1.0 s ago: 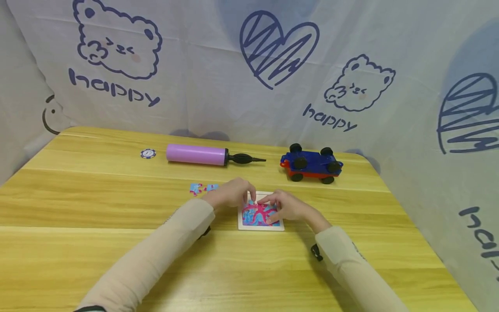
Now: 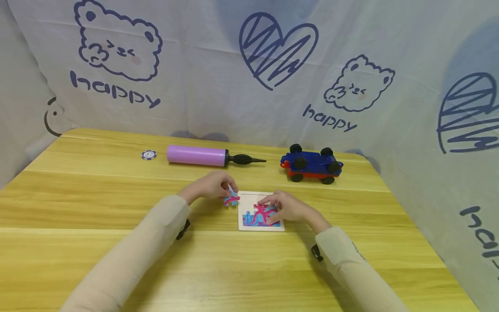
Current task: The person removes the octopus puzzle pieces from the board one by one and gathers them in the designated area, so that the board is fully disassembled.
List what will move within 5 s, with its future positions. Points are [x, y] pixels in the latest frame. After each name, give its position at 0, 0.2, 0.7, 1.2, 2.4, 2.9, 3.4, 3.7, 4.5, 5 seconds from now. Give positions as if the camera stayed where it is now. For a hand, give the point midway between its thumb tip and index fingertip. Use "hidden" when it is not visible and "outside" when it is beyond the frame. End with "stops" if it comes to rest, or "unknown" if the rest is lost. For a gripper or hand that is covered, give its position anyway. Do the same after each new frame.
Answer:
blue puzzle piece with pink tentacle: [232, 199] [225, 199] [207, 196] [196, 201] stops
left hand: [232, 192] [225, 191] [209, 188] [200, 193] [194, 196] [202, 192] [220, 194] [229, 196] [250, 201] [255, 204]

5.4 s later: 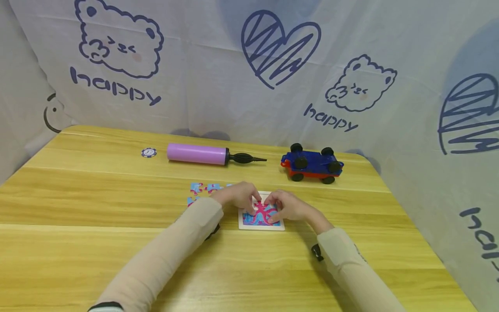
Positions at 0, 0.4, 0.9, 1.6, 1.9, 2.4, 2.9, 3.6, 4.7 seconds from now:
pink octopus body puzzle piece: [261, 209] [262, 209] [261, 208] [262, 208] [262, 208] [263, 206] [263, 204] [251, 202] [223, 200]
left hand: [256, 205] [257, 204] [257, 204] [257, 204] [257, 204] [259, 200] [258, 197] [247, 194] [221, 190]

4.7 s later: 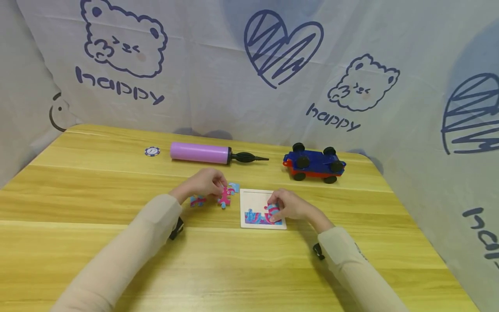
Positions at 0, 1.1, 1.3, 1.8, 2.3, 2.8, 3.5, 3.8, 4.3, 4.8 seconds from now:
pink octopus body puzzle piece: [225, 198] [214, 199] stops
left hand: [223, 188] [212, 192] [212, 192] [219, 190] [228, 192] [237, 195] [252, 198] [257, 199] [264, 203] [266, 204]
right hand: [267, 209] [267, 209] [267, 209] [267, 209] [269, 210] [271, 208] stops

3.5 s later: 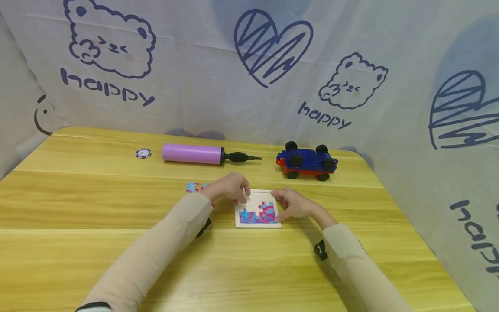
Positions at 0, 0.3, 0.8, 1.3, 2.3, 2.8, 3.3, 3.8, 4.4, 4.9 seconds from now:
blue puzzle piece with pink curved stripes: [267, 207] [267, 207] [267, 207] [268, 207] [269, 207] [263, 203] [248, 202] [234, 199] [225, 200] [225, 202]
left hand: [245, 198] [251, 199] [257, 203] [260, 203] [262, 200] [256, 197] [242, 195] [229, 194] [220, 195] [220, 195]

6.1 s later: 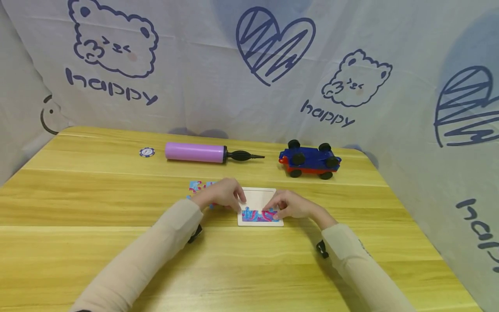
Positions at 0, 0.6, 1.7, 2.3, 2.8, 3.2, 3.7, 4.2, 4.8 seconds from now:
blue and purple corner puzzle piece: [248, 215] [248, 215] [248, 216] [249, 212] [243, 212] [229, 209] [211, 209] [199, 213] [190, 219]
left hand: [241, 204] [242, 208] [243, 212] [247, 206] [242, 202] [228, 199] [214, 198] [201, 202] [192, 208]

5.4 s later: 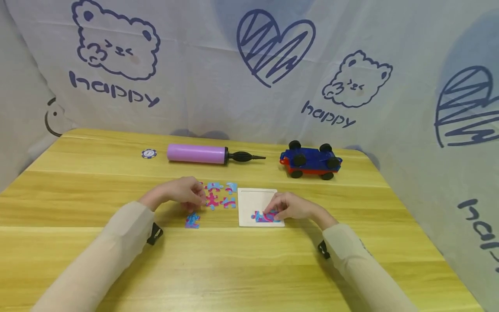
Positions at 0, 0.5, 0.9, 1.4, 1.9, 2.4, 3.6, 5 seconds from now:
pink, blue and purple edge puzzle piece: [261, 217] [261, 217] [261, 217] [261, 217] [261, 217] [261, 217] [262, 216] [239, 214]
left hand: [203, 201] [220, 199] [235, 201] [249, 202] [252, 205] [254, 211] [256, 209] [233, 206]

